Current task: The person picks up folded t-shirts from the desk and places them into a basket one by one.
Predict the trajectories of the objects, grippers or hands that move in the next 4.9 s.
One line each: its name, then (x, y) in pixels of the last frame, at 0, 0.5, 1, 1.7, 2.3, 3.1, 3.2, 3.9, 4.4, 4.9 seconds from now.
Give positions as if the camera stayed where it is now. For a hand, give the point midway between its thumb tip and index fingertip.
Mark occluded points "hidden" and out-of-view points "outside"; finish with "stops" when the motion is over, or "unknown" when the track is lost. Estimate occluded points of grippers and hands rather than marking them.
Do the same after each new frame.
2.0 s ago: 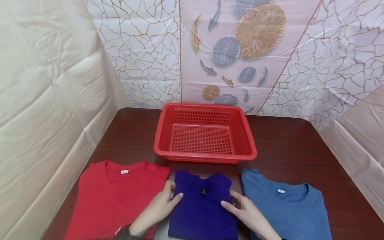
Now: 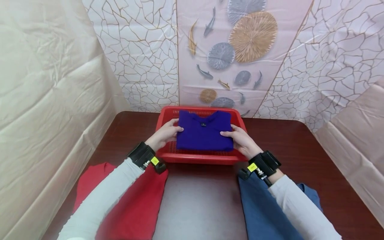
folded indigo t-shirt: (205, 133) (201, 138) (199, 140) stops
folded red t-shirt: (128, 206) (128, 206) (128, 206) (128, 206) (128, 206) (112, 200) (111, 200) (113, 201) (114, 192) (143, 171)
left hand: (186, 124) (186, 128) (192, 141) (188, 142) (125, 177) (91, 183) (92, 183) (93, 184) (90, 175) (115, 153)
right hand: (226, 128) (225, 132) (216, 143) (206, 148) (169, 188) (154, 191) (154, 188) (149, 189) (156, 179) (184, 160)

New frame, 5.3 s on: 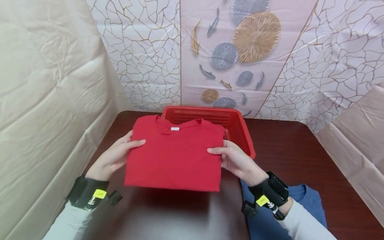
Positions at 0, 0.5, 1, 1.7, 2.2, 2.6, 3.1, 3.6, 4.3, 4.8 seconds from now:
folded red t-shirt: (175, 154) (199, 136) (204, 134) (203, 137) stops
left hand: (149, 136) (176, 121) (185, 123) (183, 125) (191, 148) (191, 148) (205, 143) (231, 170) (238, 183) (243, 190)
right hand: (211, 144) (231, 128) (233, 126) (233, 132) (224, 149) (223, 150) (236, 148) (263, 177) (316, 205) unknown

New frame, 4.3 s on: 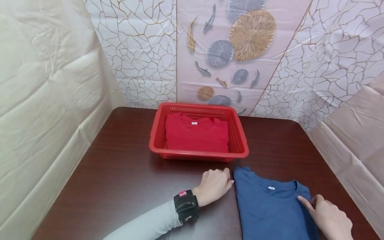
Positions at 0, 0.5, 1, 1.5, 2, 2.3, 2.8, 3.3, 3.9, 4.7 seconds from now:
folded steel-blue t-shirt: (276, 209) (276, 209) (275, 206) (273, 206) (273, 208) (277, 205) (275, 199) (271, 189) (257, 177) (230, 159)
left hand: (232, 179) (236, 187) (247, 185) (252, 184) (257, 183) (257, 178) (253, 168) (245, 158) (229, 146) (207, 133)

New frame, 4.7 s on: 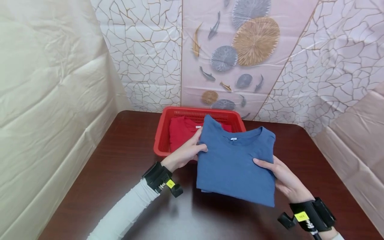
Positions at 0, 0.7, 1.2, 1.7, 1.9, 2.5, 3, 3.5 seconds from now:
folded steel-blue t-shirt: (236, 163) (216, 147) (208, 138) (206, 134) (206, 136) (204, 138) stops
left hand: (211, 136) (194, 125) (186, 120) (186, 118) (187, 119) (186, 123) (194, 128) (194, 143)
right hand: (260, 153) (238, 135) (228, 127) (225, 125) (225, 127) (228, 133) (219, 137) (218, 146)

